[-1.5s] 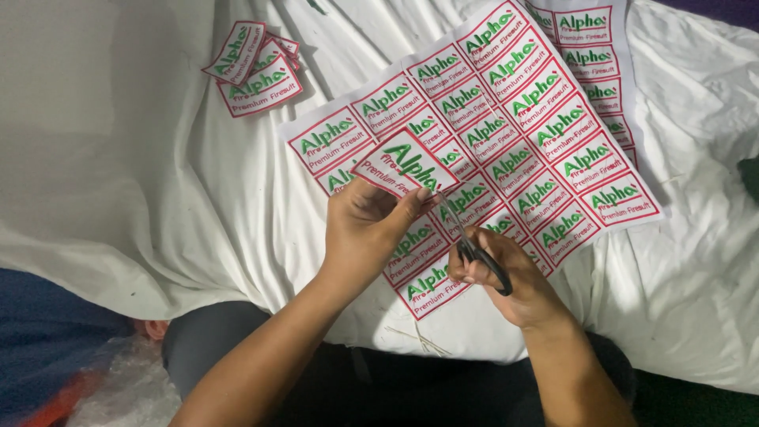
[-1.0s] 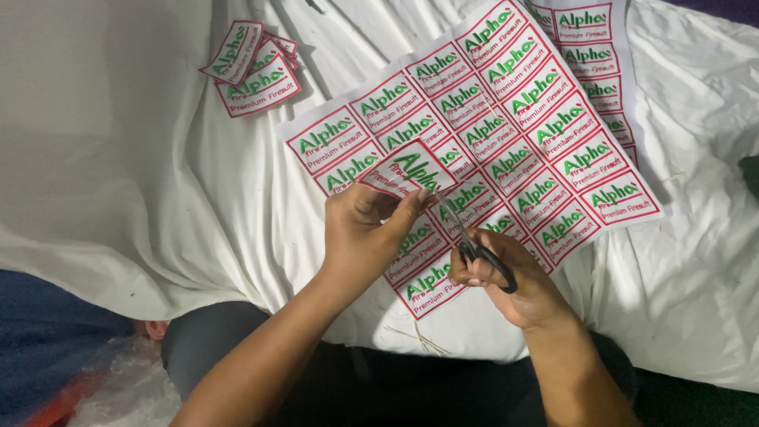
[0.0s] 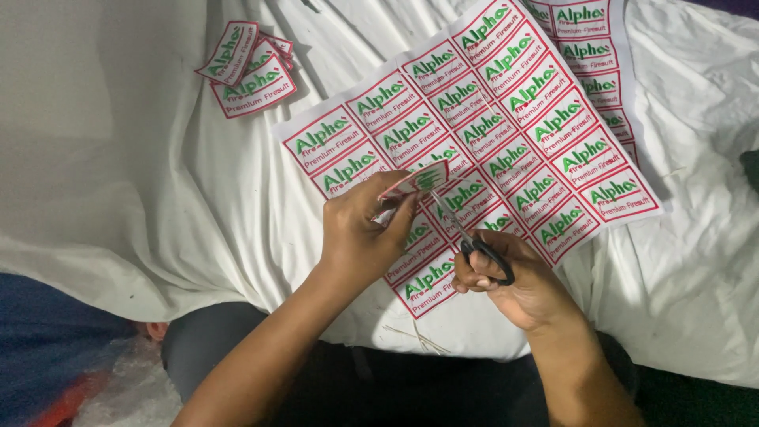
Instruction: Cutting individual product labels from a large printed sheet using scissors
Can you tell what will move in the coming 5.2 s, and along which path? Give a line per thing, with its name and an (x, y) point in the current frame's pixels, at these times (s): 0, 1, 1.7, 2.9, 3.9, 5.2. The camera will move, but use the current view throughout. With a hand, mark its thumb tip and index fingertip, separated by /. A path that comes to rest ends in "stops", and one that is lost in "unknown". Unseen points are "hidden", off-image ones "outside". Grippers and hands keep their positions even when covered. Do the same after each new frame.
red-bordered Alpha label: (415, 181) (435, 212) (448, 231) (437, 219) (462, 246) (396, 152)
black-handled scissors: (467, 238) (493, 225) (490, 227) (503, 231) (492, 227) (461, 231)
left hand: (412, 194)/(414, 185) (453, 221)/(449, 211) (464, 233)/(461, 231) (458, 229)/(451, 225) (474, 245)/(468, 236) (422, 189)/(410, 178)
right hand: (472, 256)/(477, 270) (467, 223)/(502, 236) (476, 228)/(505, 240) (478, 229)/(506, 238) (472, 235)/(506, 242) (455, 252)/(485, 242)

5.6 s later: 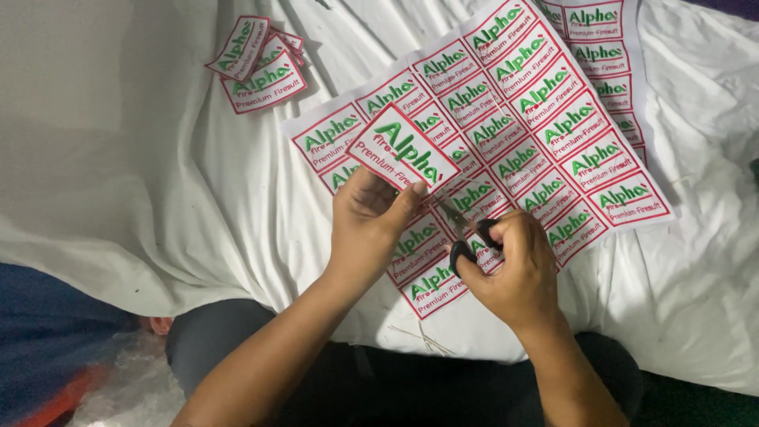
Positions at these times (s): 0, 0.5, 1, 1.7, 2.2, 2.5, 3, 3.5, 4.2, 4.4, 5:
left hand: (424, 183)/(416, 170) (431, 188)/(424, 175) (429, 191)/(425, 175) (429, 190)/(423, 177) (428, 189)/(424, 176) (431, 192)/(428, 180) (430, 195)/(429, 179) (427, 195)/(426, 184) stops
right hand: (464, 248)/(494, 240) (459, 247)/(493, 242) (454, 243)/(492, 242) (454, 242)/(494, 241) (453, 243)/(494, 243) (454, 242)/(494, 243) (456, 246)/(494, 244) (458, 248)/(489, 246) (452, 248)/(486, 251) (448, 252)/(488, 255) (451, 251)/(484, 248)

